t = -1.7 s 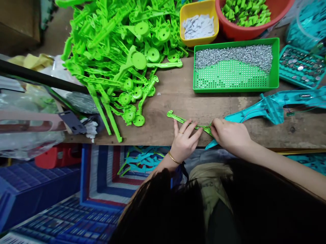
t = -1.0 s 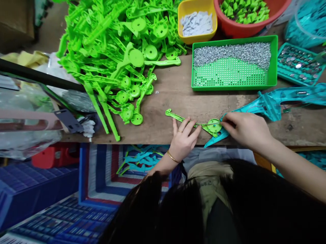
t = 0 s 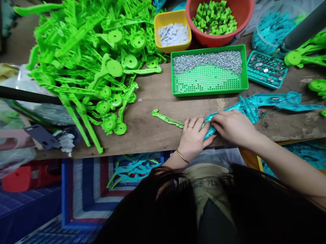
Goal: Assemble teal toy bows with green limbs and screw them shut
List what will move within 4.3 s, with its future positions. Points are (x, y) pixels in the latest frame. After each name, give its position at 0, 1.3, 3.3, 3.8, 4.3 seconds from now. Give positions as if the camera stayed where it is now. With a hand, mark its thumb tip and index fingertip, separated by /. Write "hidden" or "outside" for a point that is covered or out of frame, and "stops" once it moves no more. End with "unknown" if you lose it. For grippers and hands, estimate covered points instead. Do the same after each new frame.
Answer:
right hand: (214, 122)/(214, 123) (229, 110)/(230, 111) unknown

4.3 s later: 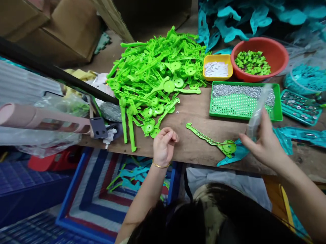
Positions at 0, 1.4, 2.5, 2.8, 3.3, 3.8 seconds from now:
green bow limb half: (210, 141) (210, 139) (213, 140) (213, 139) (214, 140) (221, 144)
translucent plastic blade: hidden (205, 141) (216, 146) (215, 146) (215, 147) (218, 148)
left hand: (175, 132)/(172, 133) (190, 128)/(187, 125) (211, 142)/(213, 137) (212, 142)/(213, 137) (213, 143)/(213, 138) (218, 142)/(217, 142)

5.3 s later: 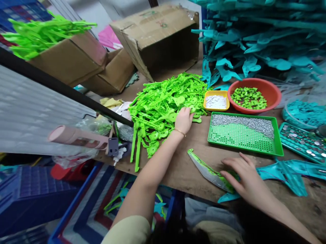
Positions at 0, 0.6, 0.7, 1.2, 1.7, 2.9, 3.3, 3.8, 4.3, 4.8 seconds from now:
teal toy bow body: (286, 173) (286, 173) (286, 173) (286, 173) (286, 173) (293, 171) (290, 169) (287, 166) (287, 165) (284, 167)
green bow limb half: (210, 169) (215, 178) (215, 178) (209, 173) (212, 173) (204, 173) (203, 171) (204, 169) (197, 176) (199, 176)
translucent plastic blade: (208, 174) (208, 174) (208, 174) (208, 174) (208, 174) (203, 179) (203, 176) (196, 173) hidden hidden
green bow limb cover half: (182, 108) (188, 136) (190, 137) (209, 168) (212, 169) (203, 170) (202, 168) (197, 164) (196, 173) (198, 173)
left hand: (192, 114)/(190, 112) (198, 159)/(199, 152) (200, 162)/(201, 153) (184, 151)/(185, 152) (191, 150)/(190, 151) (205, 167)/(195, 161) (200, 162)/(194, 156) (191, 160)/(190, 158) (213, 180)/(210, 172) (201, 179)/(202, 171)
right hand: (224, 172)/(223, 164) (200, 145)/(193, 144) (204, 144)/(197, 143) (227, 191)/(220, 174) (229, 190)/(222, 175) (209, 180)/(219, 179) (211, 179)/(219, 179) (195, 166)/(194, 168) (213, 178)/(214, 180) (211, 181)/(210, 178)

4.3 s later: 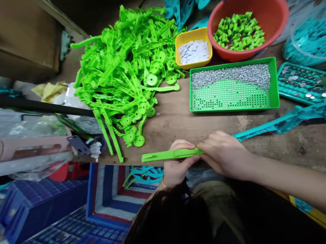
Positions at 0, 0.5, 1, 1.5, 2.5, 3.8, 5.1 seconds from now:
teal toy bow body: (285, 123) (284, 126) (285, 128) (297, 127) (301, 130) (257, 138) (257, 138)
green bow limb half: (181, 157) (181, 157) (184, 157) (183, 154) (174, 145) hidden hidden
green bow limb cover half: (180, 153) (180, 154) (183, 153) (182, 149) (169, 135) hidden (178, 138)
left hand: (200, 156)/(195, 149) (185, 160)/(184, 152) (189, 161)/(187, 153) (202, 156)/(199, 148) (216, 161)/(213, 159) unknown
right hand: (199, 154)/(202, 154) (197, 158)/(197, 154) (198, 158)/(200, 150) (207, 153)/(208, 145) (192, 147)/(204, 138) outside outside

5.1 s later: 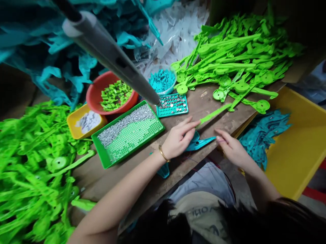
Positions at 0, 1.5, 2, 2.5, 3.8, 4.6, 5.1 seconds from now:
green bow limb half: (211, 116) (193, 136) (193, 136) (193, 136) (196, 128) stops
thin red wire with LED: (219, 141) (217, 158) (193, 158) (182, 183) (192, 177) (185, 186) (187, 186)
left hand: (195, 131)/(200, 123) (210, 148)/(216, 140) (187, 132)/(187, 137) (194, 129)/(194, 131) (197, 135)/(199, 132) (198, 137)/(200, 134) (197, 136)/(200, 135)
right hand: (218, 137)/(215, 131) (210, 152)/(198, 125) (207, 135)/(207, 132) (206, 124)/(207, 120) (201, 122)/(201, 122) (200, 120)/(202, 121) (204, 125)/(199, 124)

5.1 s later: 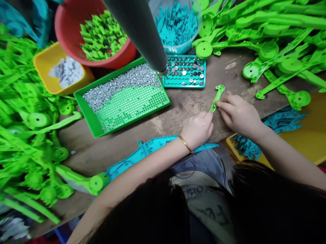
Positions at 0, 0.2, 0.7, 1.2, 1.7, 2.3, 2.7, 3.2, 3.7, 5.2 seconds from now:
green bow limb half: (212, 110) (212, 115) (212, 118) (213, 119) (209, 122) (206, 124) (205, 122) (208, 119) (207, 121) (204, 120)
thin red wire with LED: (187, 171) (187, 166) (190, 165) (190, 165) (189, 164) (185, 171) (184, 170) (183, 172) stops
left hand: (208, 121)/(210, 120) (207, 122)/(209, 109) (209, 116)/(212, 114) (208, 121)/(209, 122) (204, 129)/(204, 127) (203, 134)/(204, 127) stops
right hand: (220, 109)/(213, 107) (221, 111)/(214, 103) (212, 119)/(208, 117) (214, 122)/(209, 119) (210, 126)/(208, 124) (208, 127)/(207, 127) (209, 128)/(205, 126) (209, 125)/(205, 125) (208, 126)/(204, 123) (205, 122)/(206, 113)

